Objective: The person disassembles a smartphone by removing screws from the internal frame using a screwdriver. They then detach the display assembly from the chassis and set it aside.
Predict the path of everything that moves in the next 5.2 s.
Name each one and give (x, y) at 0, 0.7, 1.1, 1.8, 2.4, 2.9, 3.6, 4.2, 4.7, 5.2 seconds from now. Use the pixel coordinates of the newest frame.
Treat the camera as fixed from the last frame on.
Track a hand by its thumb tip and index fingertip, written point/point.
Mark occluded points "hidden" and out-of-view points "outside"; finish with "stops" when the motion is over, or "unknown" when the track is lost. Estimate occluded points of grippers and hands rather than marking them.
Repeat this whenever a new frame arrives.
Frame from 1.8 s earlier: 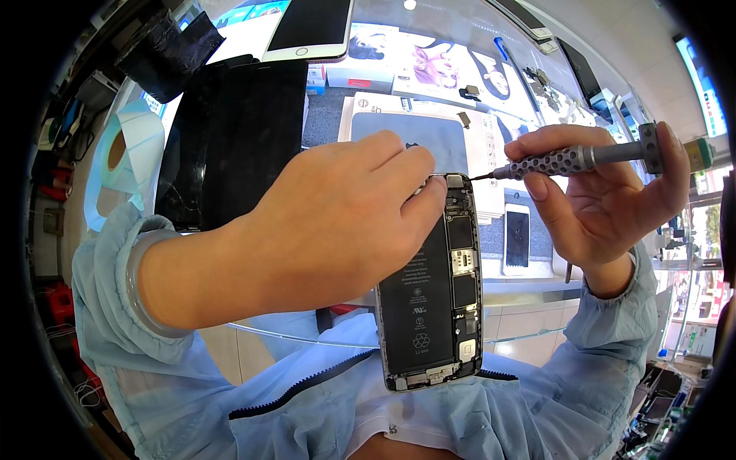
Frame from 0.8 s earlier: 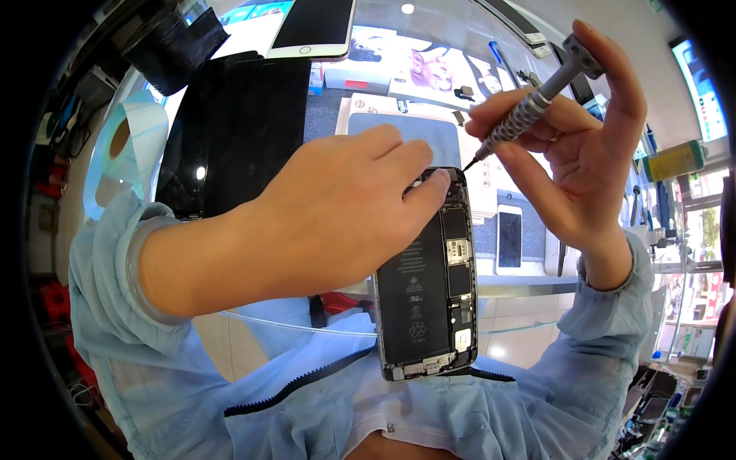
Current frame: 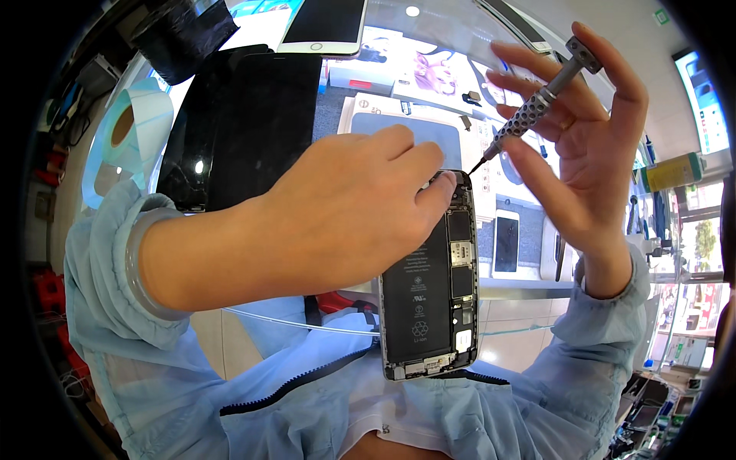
gray precision screwdriver: (532, 112) (542, 130) (539, 128) (559, 130) (535, 160) stops
white-bezel phone display assembly: (325, 18) (325, 18) (325, 18) (325, 18) (323, 24) outside (587, 70) (515, 96) (537, 139) (531, 166)
left hand: (404, 212)/(434, 179) (401, 214)/(436, 180) (401, 214)/(434, 181) (412, 185)/(438, 150) (346, 45)/(330, 9) outside outside/(451, 47) (422, 154)/(378, 147) (420, 154)/(416, 137) (434, 161)/(429, 147)
right hand: (484, 144)/(591, 24) (505, 155)/(599, 59) (494, 146)/(587, 52) (537, 141)/(553, 67) (508, 178)/(507, 144) (506, 171)/(505, 137) (538, 128)/(519, 109) (502, 163)/(502, 141) (475, 186)/(471, 178) (491, 203)/(479, 194)

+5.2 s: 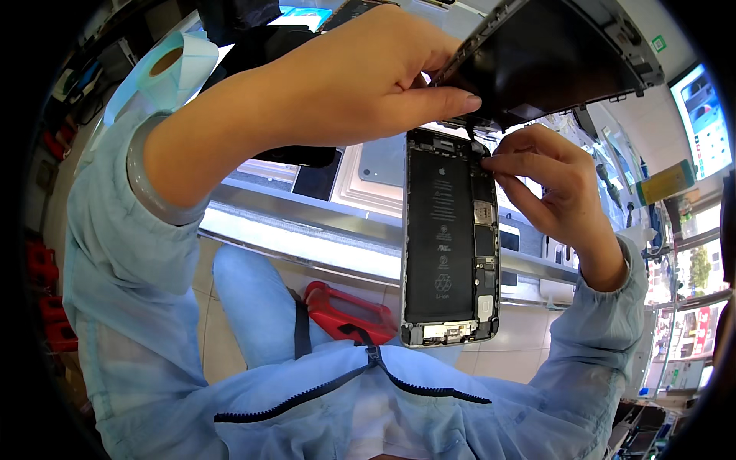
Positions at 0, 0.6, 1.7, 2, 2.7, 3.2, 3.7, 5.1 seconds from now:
white-bezel phone display assembly: (545, 60) (552, 87) (537, 172) (484, 225) (483, 240) (478, 245) (472, 250) (498, 206)
left hand: (457, 111)/(451, 107) (455, 122)/(464, 117) (433, 147)/(478, 143) (398, 158)/(467, 158) (411, 162)/(471, 161) (411, 160)/(460, 149) (442, 165)/(446, 154) (470, 183)/(591, 27)
right hand: (503, 179)/(493, 165) (519, 171)/(512, 159) (507, 197)/(513, 188) (507, 195)/(500, 185) (512, 199)/(505, 187) (512, 195)/(508, 182) (512, 194)/(507, 181) (520, 226)/(526, 199)

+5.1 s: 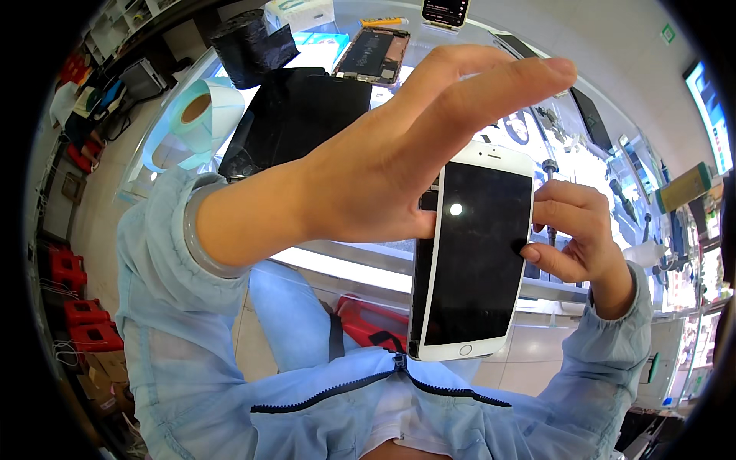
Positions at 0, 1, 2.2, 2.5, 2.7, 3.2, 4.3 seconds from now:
white-bezel phone display assembly: (477, 251) (477, 255) (531, 189) (534, 137) (536, 131) (540, 118) (540, 100)
left hand: (468, 218)/(565, 68) (459, 212)/(497, 164) (450, 185)/(462, 166) (466, 174)/(453, 165) (462, 173)/(451, 160) (462, 173)/(433, 161) (469, 164)/(424, 158)
right hand: (521, 252)/(527, 226) (520, 250)/(532, 227) (530, 200)/(538, 184) (526, 186)/(535, 176) (525, 181)/(537, 170) (511, 203)/(513, 192) (523, 203)/(510, 192)

